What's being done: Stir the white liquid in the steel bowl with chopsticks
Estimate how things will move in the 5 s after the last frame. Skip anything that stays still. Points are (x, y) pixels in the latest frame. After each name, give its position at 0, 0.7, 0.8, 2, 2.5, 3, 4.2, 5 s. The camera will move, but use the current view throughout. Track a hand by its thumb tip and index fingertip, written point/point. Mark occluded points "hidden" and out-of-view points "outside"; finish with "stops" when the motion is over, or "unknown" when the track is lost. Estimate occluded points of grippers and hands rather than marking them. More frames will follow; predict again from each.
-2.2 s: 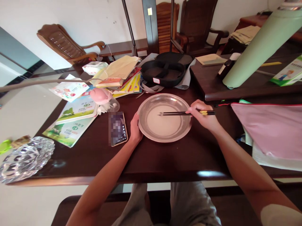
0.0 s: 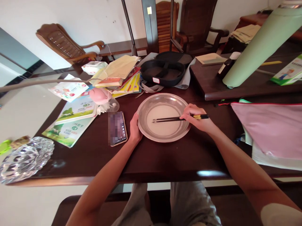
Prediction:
pair of black chopsticks with gold bands: (181, 119) (197, 115) (185, 120) (200, 112) (199, 114) (198, 115) (182, 116) (193, 115)
right hand: (180, 115)/(183, 120) (196, 104)/(193, 116) (185, 113)/(184, 121) (201, 101)/(197, 114) (199, 102)/(196, 115) (198, 104)/(195, 116) (180, 112)/(180, 118) (194, 104)/(191, 116)

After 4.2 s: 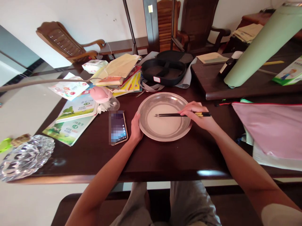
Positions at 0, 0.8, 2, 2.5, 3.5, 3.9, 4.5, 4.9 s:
pair of black chopsticks with gold bands: (184, 115) (194, 115) (185, 114) (190, 112) (200, 112) (198, 111) (192, 117) (199, 114)
right hand: (182, 111)/(181, 117) (196, 103)/(192, 116) (184, 109)/(184, 115) (189, 106)/(187, 113) (201, 100)/(195, 114) (198, 101)/(193, 112) (191, 107)/(189, 117) (199, 102)/(194, 115)

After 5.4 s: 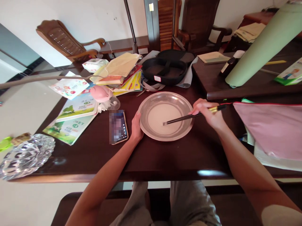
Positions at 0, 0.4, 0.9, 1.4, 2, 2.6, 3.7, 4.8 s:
pair of black chopsticks with gold bands: (194, 116) (199, 114) (195, 116) (188, 117) (189, 112) (200, 110) (190, 117) (185, 114)
right hand: (194, 105)/(192, 116) (200, 101)/(195, 114) (194, 105)/(191, 116) (188, 109)/(187, 117) (186, 107)/(185, 113) (201, 99)/(197, 111) (190, 108)/(188, 117) (184, 110)/(184, 115)

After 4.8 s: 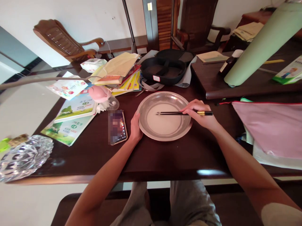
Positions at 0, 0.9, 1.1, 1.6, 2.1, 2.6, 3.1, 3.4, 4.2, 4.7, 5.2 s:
pair of black chopsticks with gold bands: (184, 114) (185, 117) (197, 110) (194, 111) (194, 111) (195, 110) (195, 110) (181, 117) (196, 115) stops
right hand: (183, 110)/(183, 115) (186, 110)/(184, 117) (196, 100)/(192, 111) (194, 102)/(191, 111) (194, 103)/(190, 112) (195, 101)/(191, 111) (195, 101)/(191, 111) (180, 114)/(179, 118) (198, 103)/(193, 117) (198, 103)/(193, 116) (195, 104)/(192, 117)

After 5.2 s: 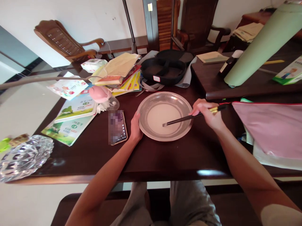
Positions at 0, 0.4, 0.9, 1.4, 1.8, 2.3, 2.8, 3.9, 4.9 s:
pair of black chopsticks with gold bands: (194, 116) (201, 112) (199, 114) (196, 115) (201, 113) (198, 114) (195, 116) (185, 114) (194, 112)
right hand: (195, 105)/(192, 117) (202, 100)/(197, 113) (199, 102)/(194, 115) (197, 103)/(193, 115) (203, 99)/(197, 113) (200, 101)/(194, 114) (196, 104)/(191, 116) (182, 113)/(182, 118) (194, 103)/(190, 113)

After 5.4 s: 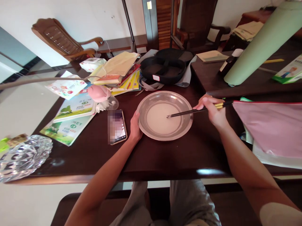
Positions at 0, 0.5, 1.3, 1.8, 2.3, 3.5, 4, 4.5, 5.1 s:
pair of black chopsticks with gold bands: (200, 110) (201, 111) (192, 111) (199, 111) (200, 111) (198, 110) (201, 112) (196, 114) (189, 112)
right hand: (201, 98)/(196, 111) (203, 98)/(198, 111) (193, 103)/(190, 112) (198, 100)/(195, 111) (201, 99)/(196, 112) (197, 100)/(194, 111) (201, 99)/(197, 112) (196, 103)/(193, 114) (189, 107)/(188, 114)

